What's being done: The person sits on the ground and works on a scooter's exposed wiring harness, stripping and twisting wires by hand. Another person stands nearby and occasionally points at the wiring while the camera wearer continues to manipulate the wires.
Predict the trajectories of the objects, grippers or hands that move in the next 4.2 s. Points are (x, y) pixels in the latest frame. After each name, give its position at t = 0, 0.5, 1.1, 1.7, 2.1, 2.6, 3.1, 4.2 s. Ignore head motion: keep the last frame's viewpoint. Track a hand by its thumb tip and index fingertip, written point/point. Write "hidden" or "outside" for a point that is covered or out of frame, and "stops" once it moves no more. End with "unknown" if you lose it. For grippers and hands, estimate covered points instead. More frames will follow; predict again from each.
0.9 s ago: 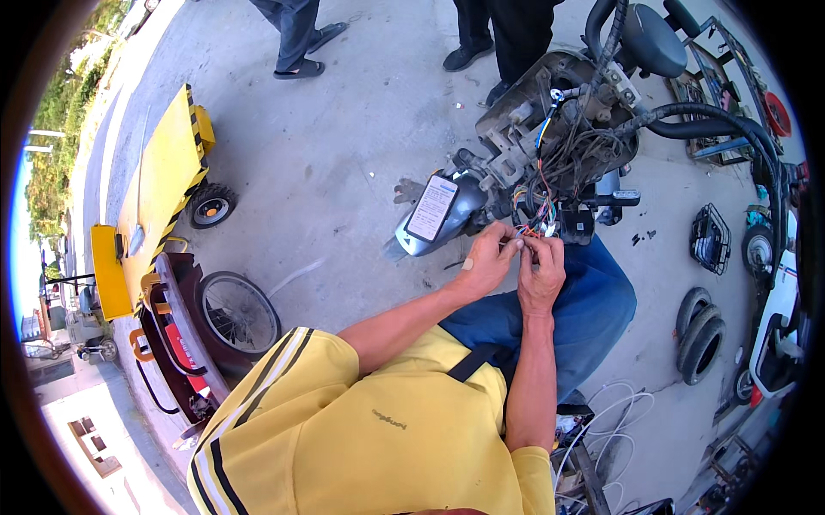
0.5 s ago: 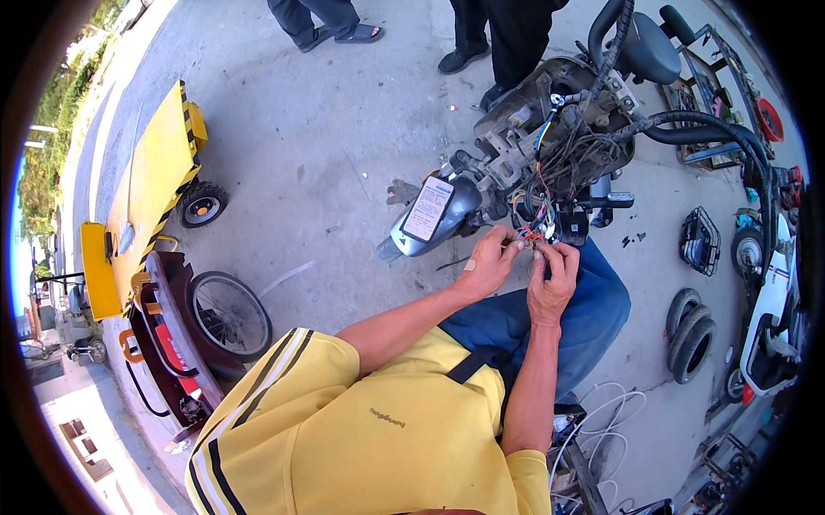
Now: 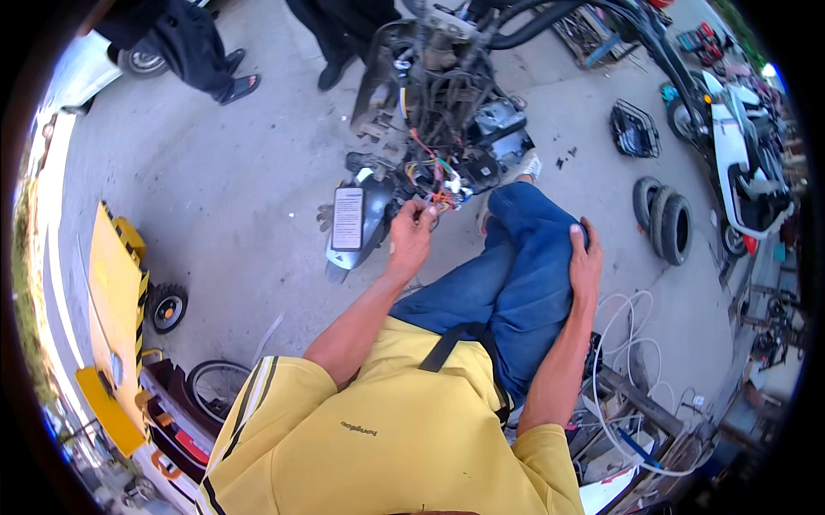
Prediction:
orange-handled wire stripper pliers: hidden (590, 391) (548, 362) (568, 379) (603, 336) (443, 258) (435, 240) (436, 238)
bundle of multicolored scooter wires: (438, 198) (405, 175) (365, 173) (395, 188) (409, 188) (415, 196) stops
left hand: (428, 208)/(428, 209) (401, 184)/(400, 185) (359, 178)/(357, 177) (390, 196)/(388, 199) (401, 195)/(404, 197) (407, 204)/(408, 206) stops
right hand: (573, 225)/(583, 217) (543, 298)/(584, 285) (539, 355)/(540, 362) (569, 380)/(561, 384) (599, 341)/(601, 325) (431, 269)/(432, 264) (428, 250)/(425, 254) (425, 248)/(428, 244)

